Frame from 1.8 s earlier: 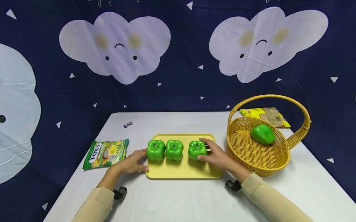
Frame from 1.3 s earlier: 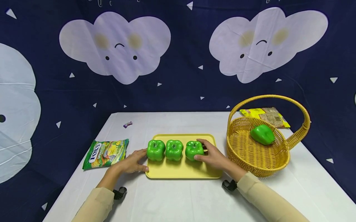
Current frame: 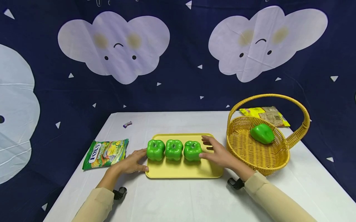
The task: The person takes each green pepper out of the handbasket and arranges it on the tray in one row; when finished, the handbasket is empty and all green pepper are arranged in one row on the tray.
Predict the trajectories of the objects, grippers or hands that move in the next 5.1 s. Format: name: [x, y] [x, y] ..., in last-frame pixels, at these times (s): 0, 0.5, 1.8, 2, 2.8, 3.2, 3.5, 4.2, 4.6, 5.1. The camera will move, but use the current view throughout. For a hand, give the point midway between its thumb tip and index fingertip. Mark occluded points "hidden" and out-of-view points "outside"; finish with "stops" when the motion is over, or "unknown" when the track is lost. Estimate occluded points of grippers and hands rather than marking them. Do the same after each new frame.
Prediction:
right hand: [201, 145] [230, 131] [255, 120] [256, 121] [258, 127] [255, 129] [256, 128] [256, 132] stops

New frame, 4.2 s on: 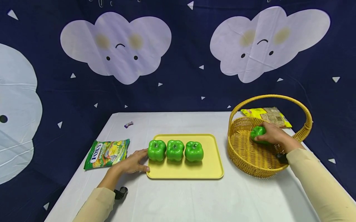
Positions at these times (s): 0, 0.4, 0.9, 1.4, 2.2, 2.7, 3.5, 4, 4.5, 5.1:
green bell pepper: [260, 135] [259, 135] [259, 135] [259, 132] [260, 126] [254, 128] [232, 140] [221, 146] [216, 150] [214, 153]
right hand: [258, 133] [257, 134] [257, 134] [257, 130] [261, 124] [257, 128] [235, 140] [224, 146] [219, 150] [217, 153]

